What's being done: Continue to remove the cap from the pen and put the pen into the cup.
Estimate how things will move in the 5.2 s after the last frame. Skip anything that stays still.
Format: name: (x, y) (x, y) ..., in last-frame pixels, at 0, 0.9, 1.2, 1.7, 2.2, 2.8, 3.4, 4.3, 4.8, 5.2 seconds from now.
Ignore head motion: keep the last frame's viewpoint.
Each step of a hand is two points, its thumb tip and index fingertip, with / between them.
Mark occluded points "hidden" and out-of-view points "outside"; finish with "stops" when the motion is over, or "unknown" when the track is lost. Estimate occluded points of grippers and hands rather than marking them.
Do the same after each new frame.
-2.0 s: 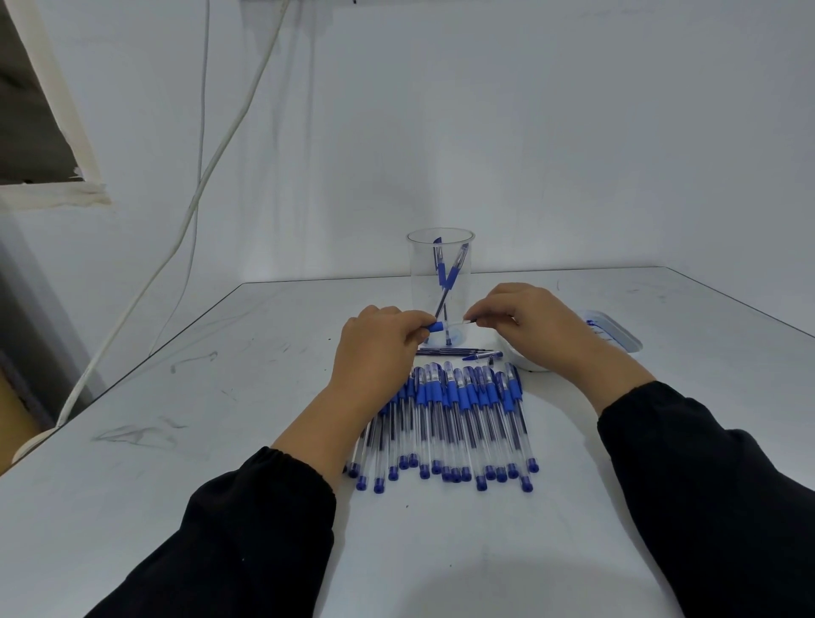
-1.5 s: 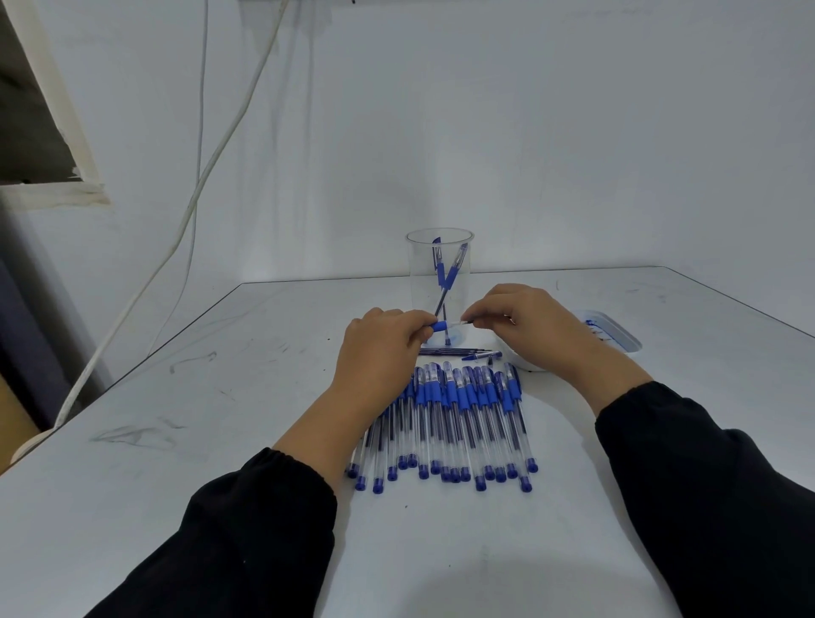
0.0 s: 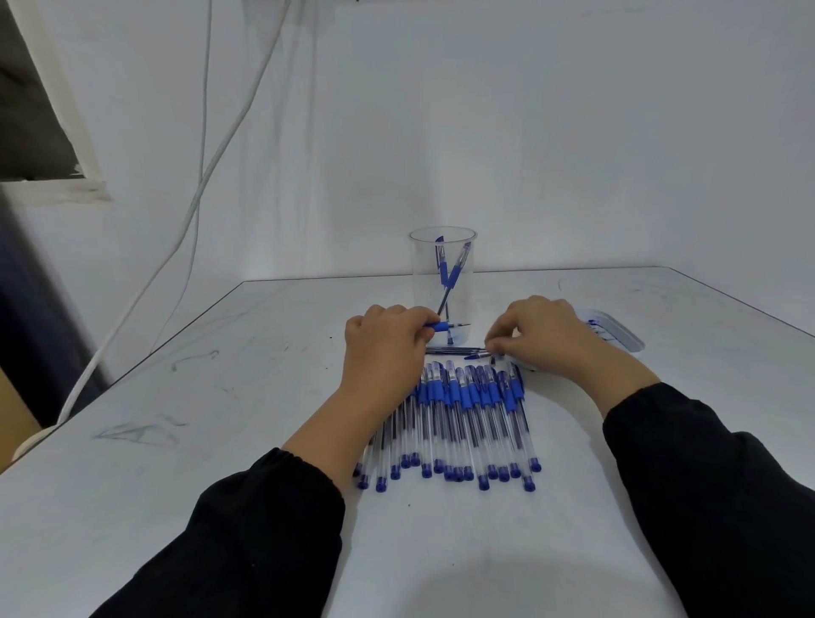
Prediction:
clear pen cap with blue clip: (481, 357) (481, 357) (481, 357) (481, 357) (481, 357) (481, 357) (481, 357) (481, 357) (486, 351) (469, 328)
small metal pen tip: hidden (474, 320) (468, 324) (463, 325) (462, 319) (458, 318) (459, 319) (450, 324) stops
right hand: (484, 337)/(482, 340) (479, 320)/(480, 315) (473, 330)/(473, 321) (467, 313)/(463, 327) (456, 320)/(456, 314) (458, 315)/(457, 321) (459, 308)/(456, 329) (482, 343)/(476, 339) (478, 341)/(473, 339) (479, 313)/(470, 315)

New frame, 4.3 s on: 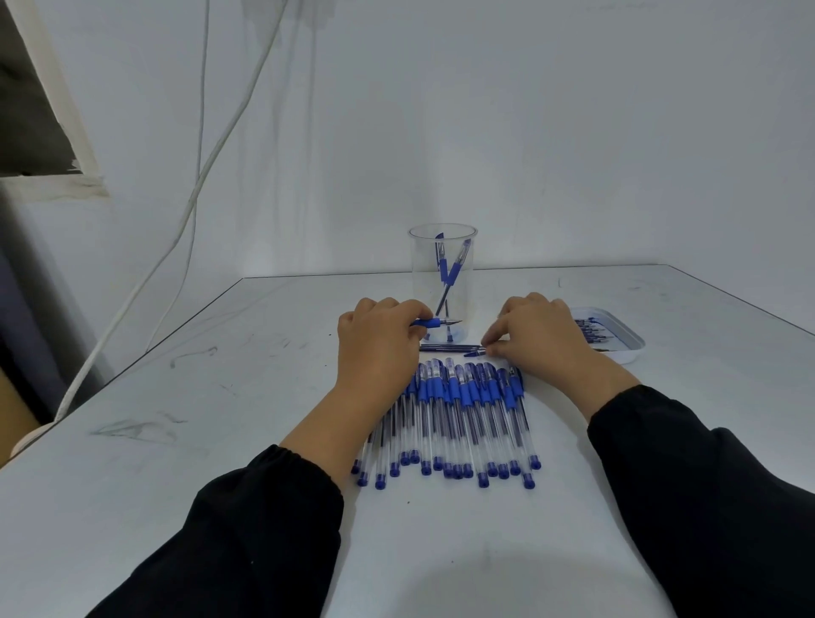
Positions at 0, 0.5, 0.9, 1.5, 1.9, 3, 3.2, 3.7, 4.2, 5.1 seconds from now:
blue gel pen: (420, 322) (420, 324) (422, 327) (431, 330) (435, 325) (440, 334) (443, 318) (512, 192) (455, 259) (447, 291)
clear pen cap with blue clip: (480, 353) (486, 348) (469, 325) (458, 331) (456, 324) (465, 332) (460, 314) (561, 174) (475, 210) (466, 251)
left hand: (417, 316)/(427, 304) (417, 315)/(427, 305) (417, 315)/(430, 306) (424, 318)/(436, 309) (431, 312)/(436, 306) (457, 323)/(452, 330) (453, 309)/(444, 312) (441, 279)/(396, 248) (460, 285)/(414, 248) (445, 323)/(420, 309)
right hand: (482, 340)/(476, 337) (477, 338)/(473, 336) (479, 311)/(470, 312) (464, 319)/(453, 322) (467, 320)/(462, 317) (470, 329)/(465, 327) (472, 309)/(464, 308) (574, 172)/(570, 159) (479, 199)/(472, 192) (497, 277)/(489, 272)

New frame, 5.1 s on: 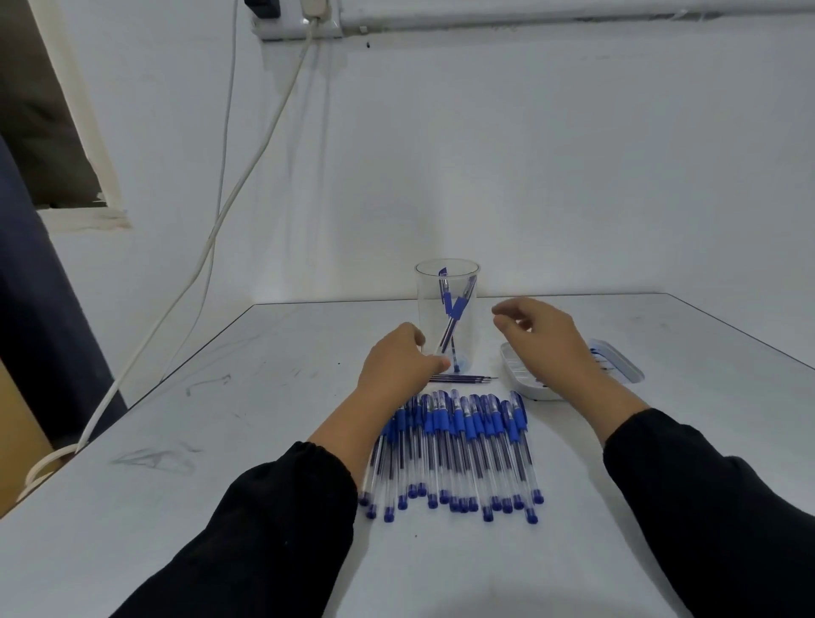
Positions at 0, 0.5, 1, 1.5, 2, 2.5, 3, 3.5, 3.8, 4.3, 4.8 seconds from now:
blue gel pen: (453, 450) (453, 450) (453, 450) (450, 445) (446, 424) (443, 387) (443, 383) (431, 382) (406, 379) (423, 373) (432, 374)
clear pen cap with blue clip: hidden hidden hidden (454, 391) (469, 377) (478, 371) (470, 380) (482, 386) (493, 385) (492, 398) (492, 398)
small metal pen tip: hidden hidden hidden hidden hidden hidden hidden hidden (443, 361) (461, 364) (467, 370)
left hand: (451, 356)/(426, 342) (464, 406)/(426, 402) (456, 409)/(434, 407) (453, 403)/(427, 402) (465, 373)/(457, 388) (453, 361)/(464, 371) (469, 362)/(470, 381) (470, 366)/(461, 374) (437, 359)/(438, 366) (437, 366)/(450, 355) (452, 361)/(454, 364)
right hand: (500, 313)/(492, 307) (495, 360)/(485, 354) (490, 360)/(481, 355) (444, 361)/(450, 375) (459, 340)/(463, 363) (471, 347)/(466, 361) (465, 360)/(461, 366) (479, 366)/(475, 363) (493, 371)/(489, 369) (487, 363)/(484, 362) (462, 369)/(462, 367)

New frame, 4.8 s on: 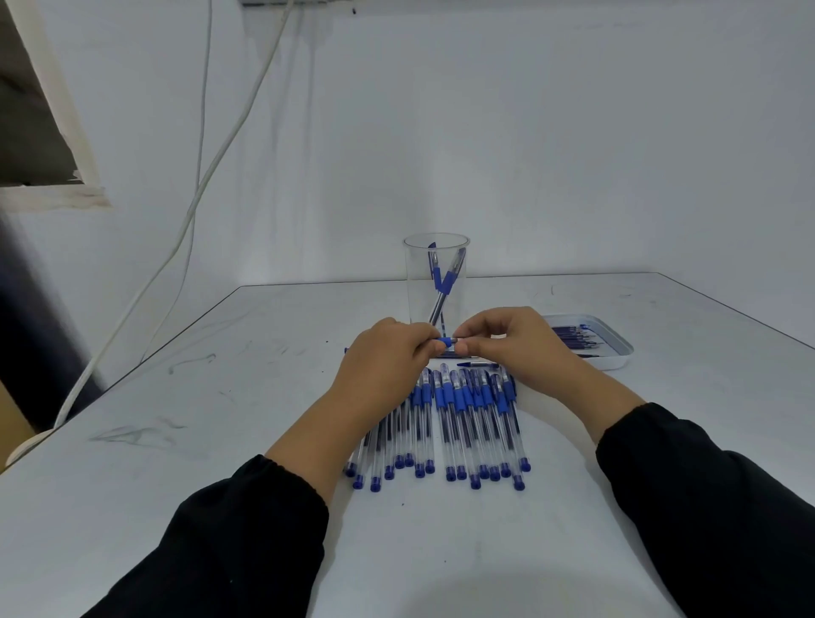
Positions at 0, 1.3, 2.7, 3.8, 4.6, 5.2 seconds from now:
blue gel pen: (420, 344) (419, 341) (407, 340) (400, 337) (383, 329) (384, 331)
small metal pen tip: (456, 342) (458, 339) (478, 358) hidden hidden hidden
thin blue ink refill: hidden hidden (450, 334) (459, 332) (445, 352) (449, 353)
left hand: (440, 332)/(443, 337) (441, 327)/(444, 330) (432, 323)/(433, 322) (419, 327)/(421, 322) (402, 316)/(404, 312) (405, 318)/(406, 312)
right hand: (451, 341)/(451, 339) (459, 338)/(459, 338) (477, 351)/(468, 347) (485, 328)/(482, 327) (484, 340)/(476, 341) (488, 341)/(478, 343)

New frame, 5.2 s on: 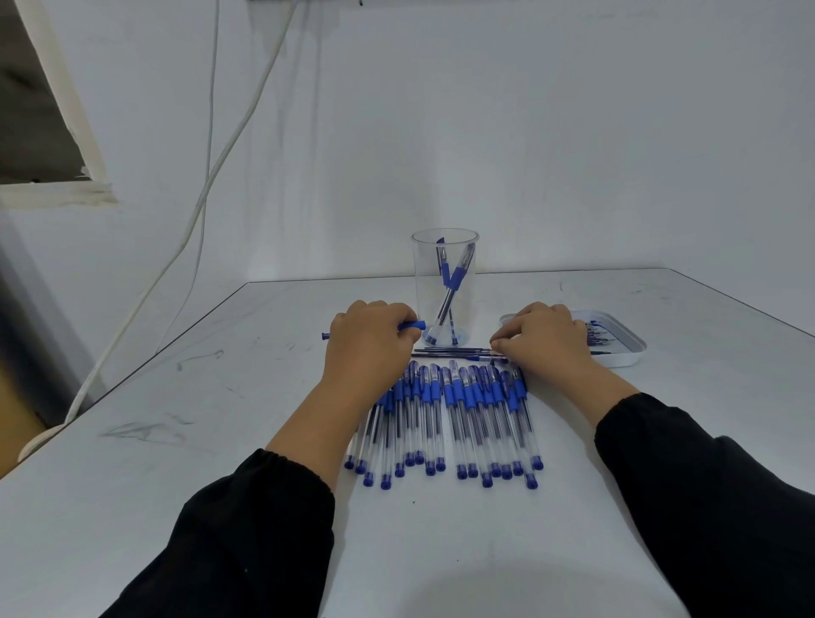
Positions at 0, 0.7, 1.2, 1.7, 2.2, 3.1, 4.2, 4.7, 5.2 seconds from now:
blue gel pen: (393, 327) (402, 334) (404, 338) (413, 333) (416, 328) (437, 318) (447, 306) (435, 304) (435, 305)
thin blue ink refill: hidden hidden (550, 347) (475, 325) (471, 322) (461, 315) (470, 305) (461, 302) (461, 304)
left hand: (414, 314)/(415, 308) (424, 322)/(424, 315) (425, 328)/(425, 320) (418, 322)/(429, 314) (422, 318)/(432, 307) (433, 313)/(440, 297) (441, 308)/(448, 293) (427, 306)/(434, 292) (425, 308)/(434, 293)
right hand: (498, 338)/(487, 339) (544, 331)/(535, 337) (554, 337)/(546, 341) (491, 309)/(482, 315) (492, 307)/(483, 313) (472, 302)/(461, 295) (476, 292)/(474, 310) (486, 343)/(476, 337) (486, 344)/(480, 342)

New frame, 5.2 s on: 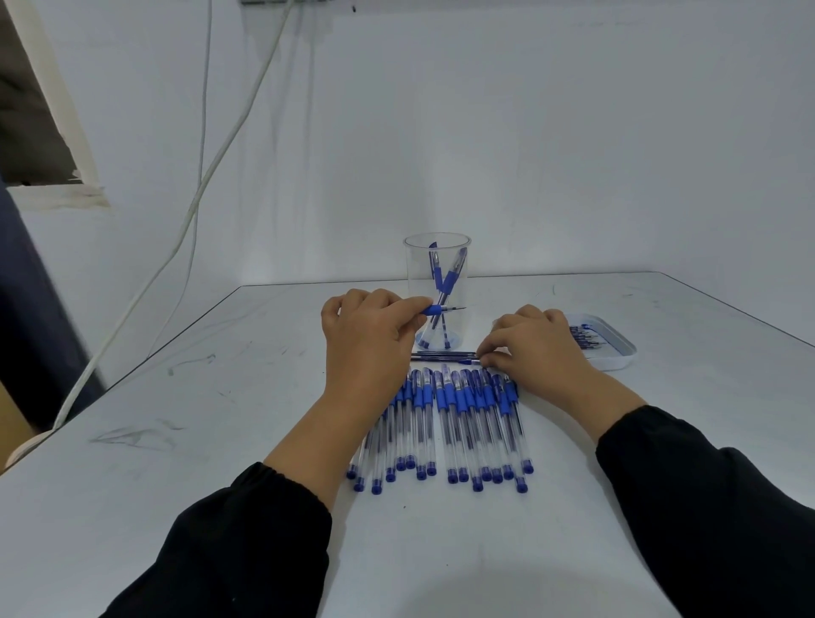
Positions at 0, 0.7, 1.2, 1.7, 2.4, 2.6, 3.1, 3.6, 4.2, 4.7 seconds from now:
clear pen cap with blue clip: (488, 364) (488, 364) (488, 364) (488, 364) (488, 364) (488, 364) (488, 364) (488, 364) (478, 363) (457, 316)
small metal pen tip: (480, 358) (464, 305) (453, 310) (462, 309) (461, 305) (461, 308) (461, 311) (458, 306) (459, 308) (441, 314)
left hand: (417, 313)/(425, 297) (411, 310)/(418, 295) (418, 313)/(425, 297) (425, 314)/(432, 298) (425, 311)/(433, 296) (430, 316)/(437, 298) (433, 317)/(438, 301) (422, 313)/(427, 298) (421, 315)/(428, 299) (410, 318)/(416, 302)
right hand: (478, 348)/(472, 345) (470, 297)/(466, 296) (454, 310)/(454, 303) (471, 289)/(457, 320) (460, 304)/(456, 302) (466, 296)/(460, 320) (463, 296)/(459, 315) (488, 337)/(485, 341) (479, 356)/(474, 353) (478, 307)/(469, 307)

